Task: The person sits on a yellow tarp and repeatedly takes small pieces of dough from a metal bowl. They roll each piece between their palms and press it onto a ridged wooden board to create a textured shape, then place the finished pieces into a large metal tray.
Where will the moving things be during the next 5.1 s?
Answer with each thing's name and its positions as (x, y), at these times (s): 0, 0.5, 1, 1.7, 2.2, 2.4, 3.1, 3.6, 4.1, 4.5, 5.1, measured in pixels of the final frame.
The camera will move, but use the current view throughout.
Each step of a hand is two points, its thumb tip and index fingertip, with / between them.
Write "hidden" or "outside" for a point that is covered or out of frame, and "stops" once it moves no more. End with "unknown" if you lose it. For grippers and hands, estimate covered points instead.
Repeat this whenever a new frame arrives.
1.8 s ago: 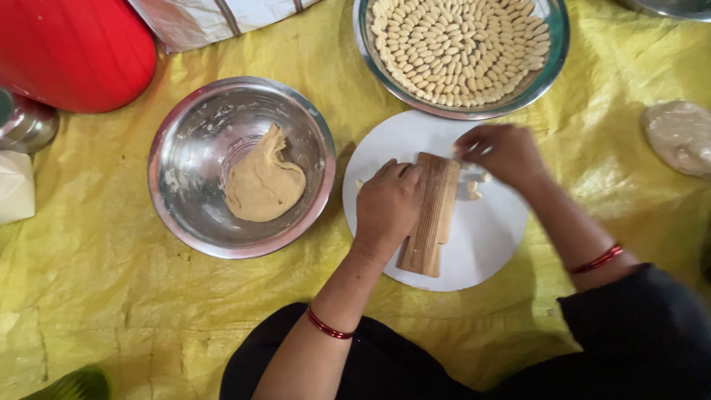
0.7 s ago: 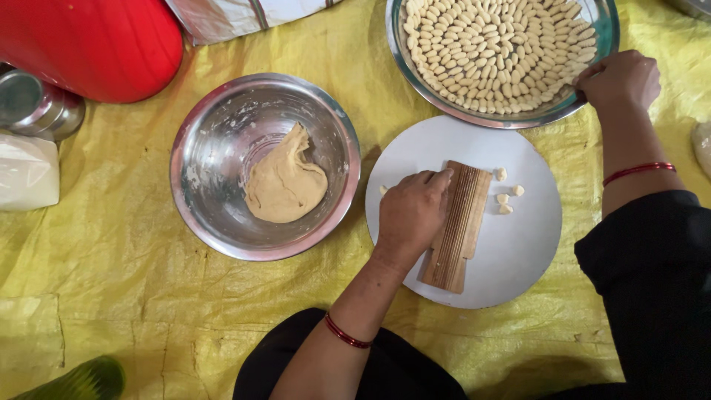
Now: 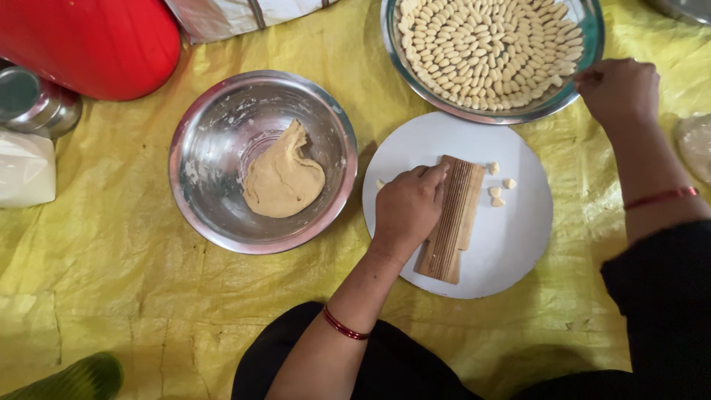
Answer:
small dough piece: (509, 183) (509, 183) (509, 183) (509, 183) (449, 242) hidden hidden hidden (451, 272) (440, 264) (424, 253)
left hand: (441, 180)/(444, 169) (440, 181)/(441, 169) (441, 183)/(441, 170) (443, 180)/(450, 166) (395, 191)/(436, 181) (410, 219)/(460, 201) (379, 203)/(441, 180) (388, 195)/(456, 172) (430, 222)/(488, 199) (439, 224)/(495, 207) (422, 204)/(446, 250)
right hand: (577, 83)/(582, 79) (575, 78)/(579, 71) (571, 78)/(579, 74) (538, 175)/(532, 165) (453, 255)/(456, 230) (386, 274)/(387, 217) (389, 320)/(387, 236) (392, 333)/(401, 231) (452, 265)/(453, 196) (392, 296)/(409, 215) (374, 346)/(362, 242)

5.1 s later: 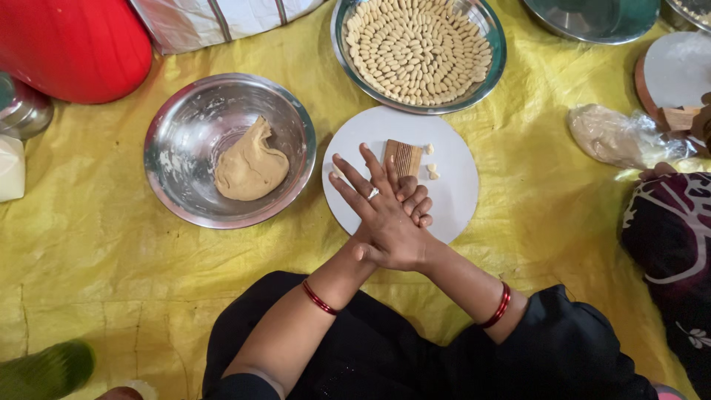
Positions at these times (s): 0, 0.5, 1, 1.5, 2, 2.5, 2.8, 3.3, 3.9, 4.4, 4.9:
small dough piece: (383, 207) (372, 203) (364, 203) (378, 191) (391, 180) (404, 169) (408, 157) (446, 122) (484, 88) hidden hidden
left hand: (378, 163)/(400, 199) (336, 145)/(401, 136) (372, 146)/(375, 139) (357, 143)/(362, 136) (394, 201)/(389, 166) (391, 201)/(383, 159) (392, 198)/(383, 160) (397, 204)/(385, 156) (406, 210)/(390, 155) (406, 207)/(390, 154) (396, 177)/(389, 162)
right hand: (345, 253)/(332, 175) (381, 219)/(382, 192) (404, 197)/(405, 186) (364, 205)/(362, 193) (398, 183)/(400, 172) (405, 168)/(410, 146) (406, 146)/(417, 127) (443, 132)/(448, 125) (486, 89)/(490, 82) (490, 77)/(496, 74) (456, 183)/(459, 178)

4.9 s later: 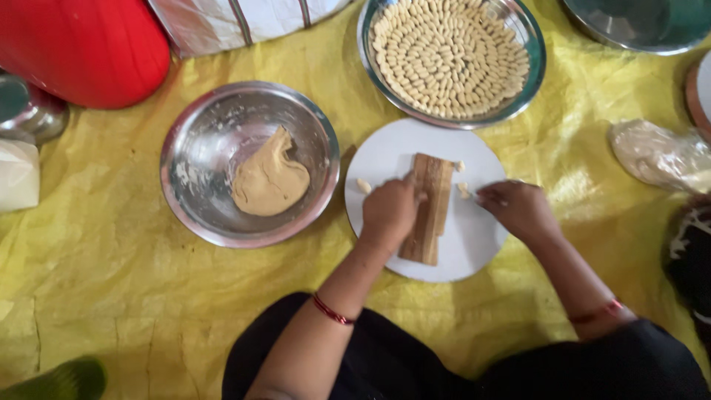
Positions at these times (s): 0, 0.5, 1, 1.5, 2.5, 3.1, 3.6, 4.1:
small dough piece: (465, 194) hidden hidden hidden (437, 187) (425, 184) (433, 168) hidden
left hand: (417, 193)/(410, 176) (392, 177)/(437, 171) (390, 188)/(452, 166) (389, 189)/(426, 224) (425, 187)/(415, 174) (414, 215)/(414, 181) (422, 242)/(412, 183) (423, 239)/(411, 180)
right hand: (479, 199)/(482, 194) (413, 233)/(419, 189) (385, 257)/(396, 179) (359, 286)/(357, 198) (429, 198)/(435, 188) (421, 187)/(436, 163) (433, 154)/(444, 137) (474, 134)/(480, 124)

